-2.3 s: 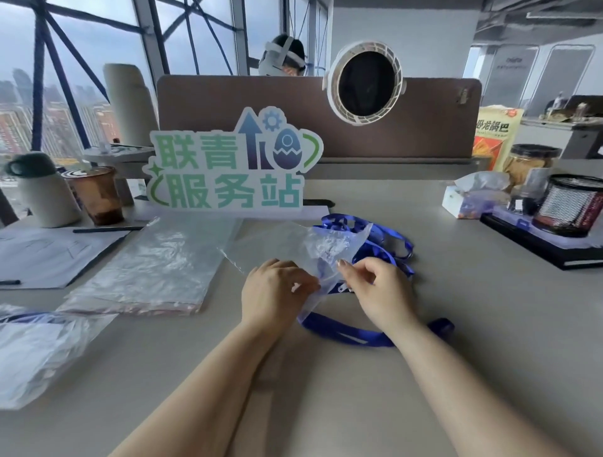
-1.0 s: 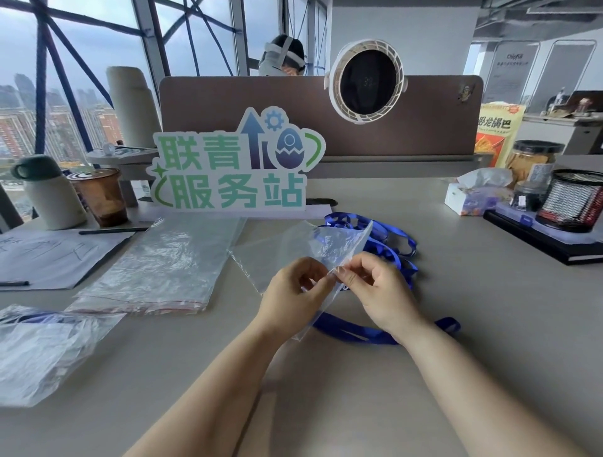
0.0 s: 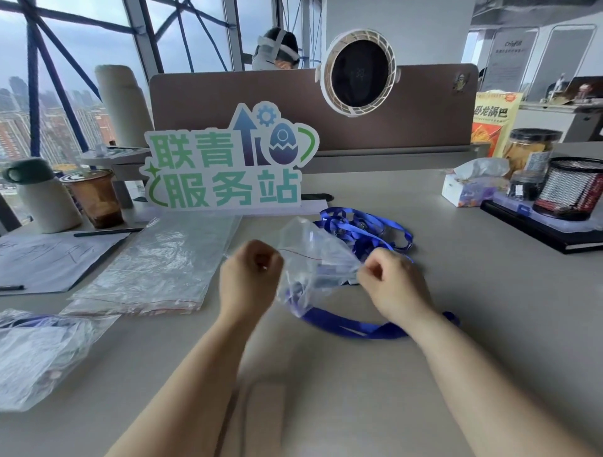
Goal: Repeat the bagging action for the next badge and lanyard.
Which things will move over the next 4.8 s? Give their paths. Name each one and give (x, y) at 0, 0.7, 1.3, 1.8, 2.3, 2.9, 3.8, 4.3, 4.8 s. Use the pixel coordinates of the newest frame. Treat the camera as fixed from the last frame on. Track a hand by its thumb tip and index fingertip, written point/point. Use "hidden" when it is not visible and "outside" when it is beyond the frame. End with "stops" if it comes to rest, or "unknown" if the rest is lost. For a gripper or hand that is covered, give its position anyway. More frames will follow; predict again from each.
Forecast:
clear zip bag with red seal: (306, 261) (312, 250) (284, 240) (250, 235) (241, 234) stops
badge holder with blue lanyard: (339, 287) (339, 287) (339, 287) (336, 281) (340, 284) (339, 280) (315, 282) (309, 286) (301, 270)
left hand: (275, 258)/(280, 259) (309, 273)/(300, 251) (243, 234)/(235, 237) (228, 238)/(214, 221) (306, 265)/(312, 255) (329, 260)/(318, 268) (311, 283)/(294, 303) (307, 303)/(281, 274) (279, 262)/(288, 250)
right hand: (360, 267)/(369, 277) (340, 269)/(353, 276) (353, 259)/(360, 266) (355, 273)/(351, 261) (365, 267)/(363, 269) (349, 277)/(351, 270) (345, 274)/(338, 274) (350, 265)/(344, 267) (334, 269)/(321, 260)

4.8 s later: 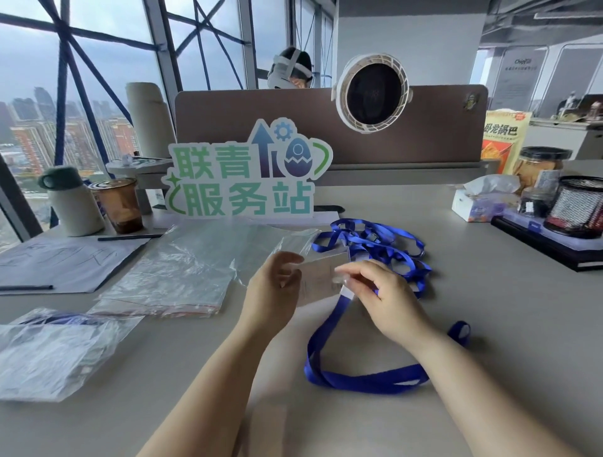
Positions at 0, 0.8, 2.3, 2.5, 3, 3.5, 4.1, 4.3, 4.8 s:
badge holder with blue lanyard: (318, 278) (326, 280) (325, 287) (314, 263) (297, 262) (322, 300) (311, 262) (304, 261) (324, 294)
left hand: (295, 270)/(304, 259) (294, 267)/(312, 267) (312, 281)/(298, 258) (299, 263)/(280, 244) (285, 256)/(262, 244) (309, 290)/(302, 259) (296, 262)/(279, 246) (291, 258)/(266, 247) (309, 285)/(299, 260)
right hand: (348, 278)/(336, 270) (349, 277)/(339, 240) (375, 255)/(367, 242) (359, 261)/(351, 264) (327, 295)/(341, 303) (348, 270)/(353, 264) (339, 282)/(337, 291) (334, 298)/(341, 297) (343, 281)/(344, 275)

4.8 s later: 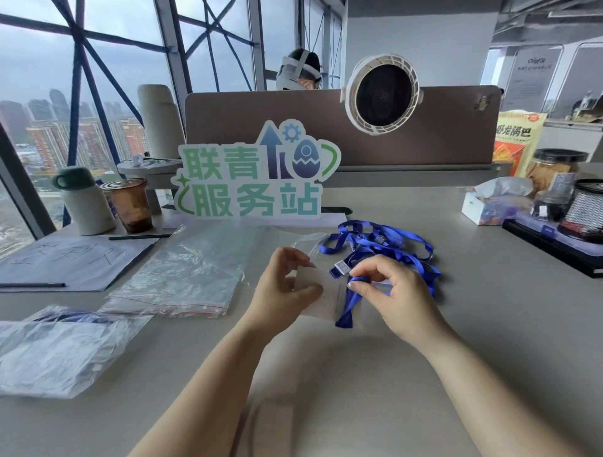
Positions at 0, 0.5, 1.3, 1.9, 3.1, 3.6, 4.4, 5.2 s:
clear zip bag with red seal: (267, 244) (267, 244) (267, 248) (293, 252) (308, 260) (319, 249) (332, 173) (329, 153)
badge holder with blue lanyard: (332, 297) (335, 304) (342, 300) (352, 286) (340, 286) (329, 255) (322, 235) (323, 219)
left hand: (317, 287)/(307, 263) (324, 290)/(310, 258) (290, 271)/(278, 253) (272, 278)/(285, 260) (330, 313)/(336, 260) (298, 247)/(298, 242) (258, 98)/(263, 103) (254, 60)/(259, 56)
right hand: (351, 284)/(352, 278) (351, 284)/(346, 267) (360, 278)/(355, 267) (371, 267)/(376, 264) (383, 279)/(367, 275) (380, 269)/(376, 270) (392, 80)/(385, 86) (403, 55)/(397, 44)

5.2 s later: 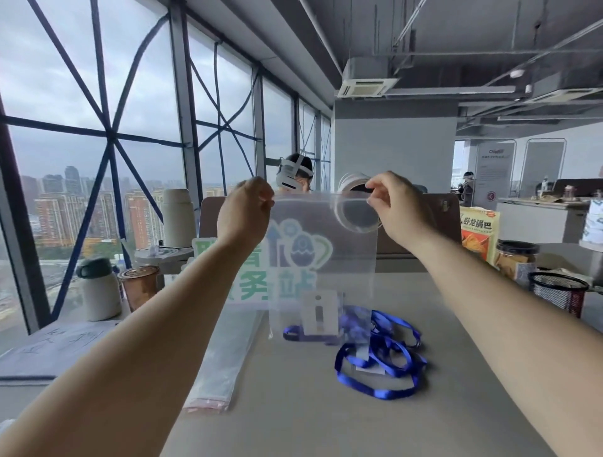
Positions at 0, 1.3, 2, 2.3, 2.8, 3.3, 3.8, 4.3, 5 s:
clear zip bag with red seal: (322, 267) (337, 418) (338, 427) (339, 426) (335, 415) (332, 416) (329, 434) (329, 443) (332, 446)
badge holder with blue lanyard: (318, 316) (325, 365) (328, 369) (328, 367) (329, 359) (327, 367) stops
left hand: (266, 197)/(270, 195) (318, 384)/(314, 350) (319, 366)/(315, 343) (319, 355)/(318, 333) (321, 376)/(326, 355) (318, 443)/(327, 410) outside outside outside
right hand: (373, 197)/(368, 189) (335, 374)/(342, 339) (331, 366)/(335, 339) (336, 352)/(335, 328) (342, 382)/(335, 353) (360, 444)/(347, 401) outside/(340, 456) outside outside

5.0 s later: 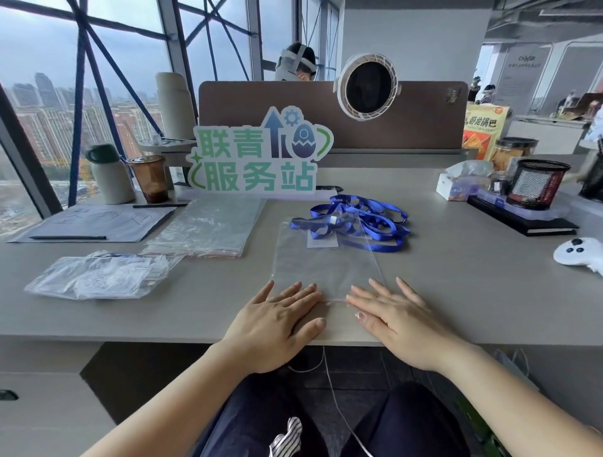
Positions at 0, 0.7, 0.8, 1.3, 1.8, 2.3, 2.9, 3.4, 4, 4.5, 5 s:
badge holder with blue lanyard: (322, 233) (322, 233) (322, 233) (322, 233) (322, 233) (322, 233) (322, 233) (325, 238) (324, 239) (321, 244) (313, 249)
left hand: (322, 319)/(324, 284) (316, 329)/(316, 289) (316, 328)/(316, 289) (316, 330)/(317, 291) (315, 326)/(320, 291) (312, 329)/(312, 291) (302, 323)/(296, 295) (289, 256)/(280, 257) (308, 276)/(296, 262) (284, 246)/(281, 250) (285, 247)/(266, 243)
right hand: (364, 312)/(341, 289) (374, 319)/(352, 290) (381, 314)/(363, 291) (382, 304)/(372, 299) (347, 322)/(329, 292) (374, 323)/(354, 291) (387, 293)/(385, 294) (370, 249)/(381, 251) (356, 279)/(354, 267) (363, 251)/(366, 244) (351, 244)/(363, 244)

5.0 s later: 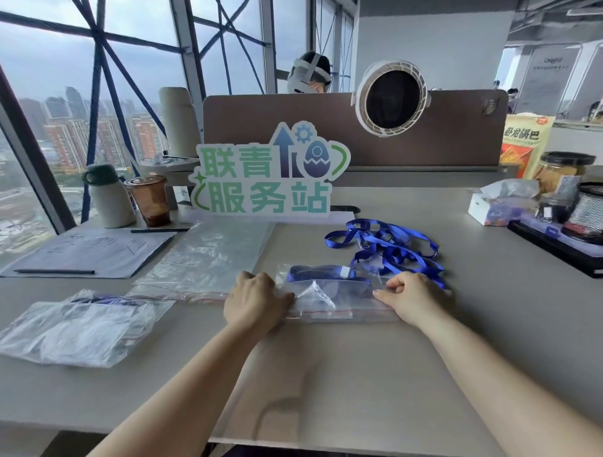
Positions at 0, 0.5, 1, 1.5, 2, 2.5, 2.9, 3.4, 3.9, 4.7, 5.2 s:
clear zip bag with red seal: (334, 294) (336, 290) (186, 276) (130, 319) (92, 322) stops
badge holder with blue lanyard: (327, 284) (328, 277) (174, 266) (121, 309) (95, 307) stops
clear zip bag with red seal: (213, 258) (213, 258) (213, 258) (213, 258) (213, 258) (213, 258) (213, 258) (213, 258) (213, 257) (295, 244) (311, 253)
left hand: (293, 291)/(271, 283) (284, 280)/(281, 278) (93, 273)/(74, 260) (29, 316)/(4, 303) (170, 274)/(161, 253) (327, 287)/(323, 269) (320, 283)/(310, 256) (298, 281)/(279, 252) (227, 291)/(233, 281) (331, 273)/(337, 262) (327, 275)/(328, 278)
right hand: (373, 287)/(387, 286) (378, 273)/(380, 274) (218, 268)/(224, 258) (136, 314)/(156, 293) (235, 280)/(248, 267) (384, 293)/(387, 279) (382, 292)/(378, 282) (374, 292)/(371, 265) (293, 298)/(289, 278) (349, 259)/(348, 270) (335, 267)/(341, 276)

